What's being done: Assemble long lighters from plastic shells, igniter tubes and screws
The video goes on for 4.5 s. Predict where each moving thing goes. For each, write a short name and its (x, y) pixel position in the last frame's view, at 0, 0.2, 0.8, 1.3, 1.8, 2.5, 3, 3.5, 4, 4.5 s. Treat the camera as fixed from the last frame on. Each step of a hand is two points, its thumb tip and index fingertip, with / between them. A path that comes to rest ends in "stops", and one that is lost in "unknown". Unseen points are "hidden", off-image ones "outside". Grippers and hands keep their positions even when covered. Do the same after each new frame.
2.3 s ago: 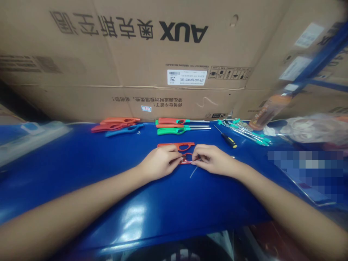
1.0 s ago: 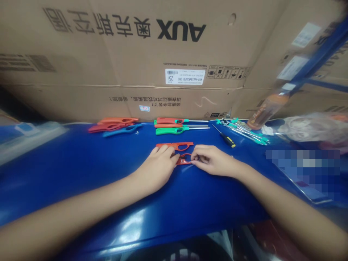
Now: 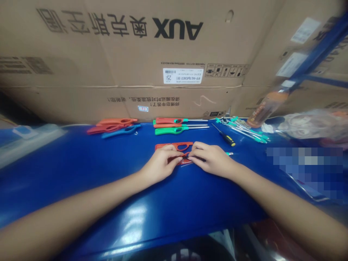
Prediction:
left hand: (181, 157)/(187, 157) (181, 157)/(187, 158) (182, 156)/(186, 155) (181, 159)/(186, 156) (182, 160)/(187, 155) (184, 162)/(191, 155) (180, 163)/(192, 156) (179, 167)/(188, 158) stops
right hand: (191, 158)/(190, 160) (189, 157)/(189, 160) (197, 156)/(194, 153) (195, 159)/(195, 156) (214, 131)/(211, 132) (241, 127)/(241, 126) (230, 132)/(231, 134) (230, 127)/(231, 124) (232, 128)/(231, 126) (236, 126)/(232, 125)

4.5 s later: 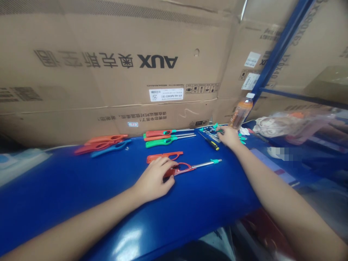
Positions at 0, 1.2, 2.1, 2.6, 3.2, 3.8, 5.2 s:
green plastic trigger: hidden (184, 165) (183, 167) (181, 168) (180, 167) (178, 171) (176, 171)
left hand: (171, 177)/(179, 168) (175, 176)/(178, 166) (176, 175)/(179, 168) (176, 175)/(178, 169) (175, 174)/(178, 166) stops
right hand: (218, 133)/(215, 132) (190, 166)/(190, 168) (189, 168)/(191, 172) (187, 168)/(190, 172) (188, 169)/(189, 174) (185, 173)/(181, 165) (187, 176)/(174, 166)

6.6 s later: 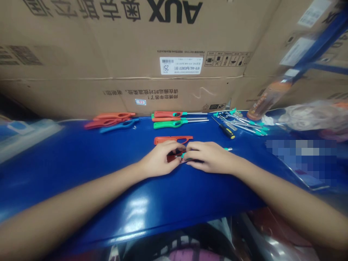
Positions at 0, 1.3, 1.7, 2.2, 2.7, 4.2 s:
open red lighter shell with metal tube: (179, 157) (181, 156) (184, 157) (187, 155) (188, 155) (185, 158)
green plastic trigger: (183, 155) (186, 154) (188, 155) stops
small piezo igniter with wire: hidden hidden hidden (226, 122) (190, 133) (178, 146)
left hand: (181, 157)/(187, 152) (183, 158)/(187, 152) (179, 162)/(190, 150) (183, 158)/(191, 151) (185, 152)/(189, 140) (184, 150)/(179, 148)
right hand: (190, 163)/(186, 161) (194, 160)/(194, 158) (226, 124)/(224, 123) (226, 126)/(227, 126) (194, 139)/(193, 137) (187, 150)/(190, 150)

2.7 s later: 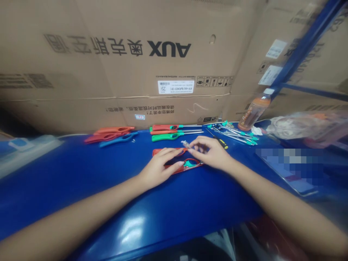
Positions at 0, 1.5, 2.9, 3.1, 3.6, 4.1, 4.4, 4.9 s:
small piezo igniter with wire: (186, 145) (176, 158) (178, 162) (178, 162) (181, 164) stops
left hand: (182, 164)/(186, 152) (182, 161)/(177, 160) (183, 166)/(179, 165) stops
right hand: (190, 151)/(190, 149) (184, 162)/(187, 162) stops

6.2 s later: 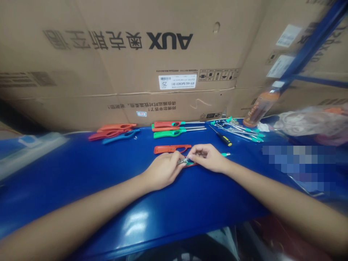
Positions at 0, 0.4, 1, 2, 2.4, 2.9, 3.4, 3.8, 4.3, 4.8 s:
open red lighter shell with metal tube: (186, 165) (186, 165) (186, 165) (186, 165) (186, 165) (186, 165) (181, 166) (180, 165) (175, 165) (173, 166)
small piezo igniter with wire: (184, 161) (183, 160) (183, 161) (183, 159) (182, 158) (183, 158) (176, 165) stops
left hand: (185, 164)/(181, 164) (185, 164)/(181, 164) (186, 164)/(182, 165) (184, 162)/(182, 163) (184, 162)/(182, 162) (184, 162)/(183, 162) (175, 167)/(180, 163) (174, 171)/(180, 162) (170, 169)/(173, 167) (168, 169)/(170, 164)
right hand: (186, 158)/(189, 159) (188, 158)/(191, 159) (187, 158)/(190, 160) (186, 157)/(190, 160) (186, 155)/(189, 160) (186, 157)/(187, 159) (190, 147)/(190, 151) (192, 153)/(188, 153) (192, 176)/(177, 167) (190, 165)/(185, 165)

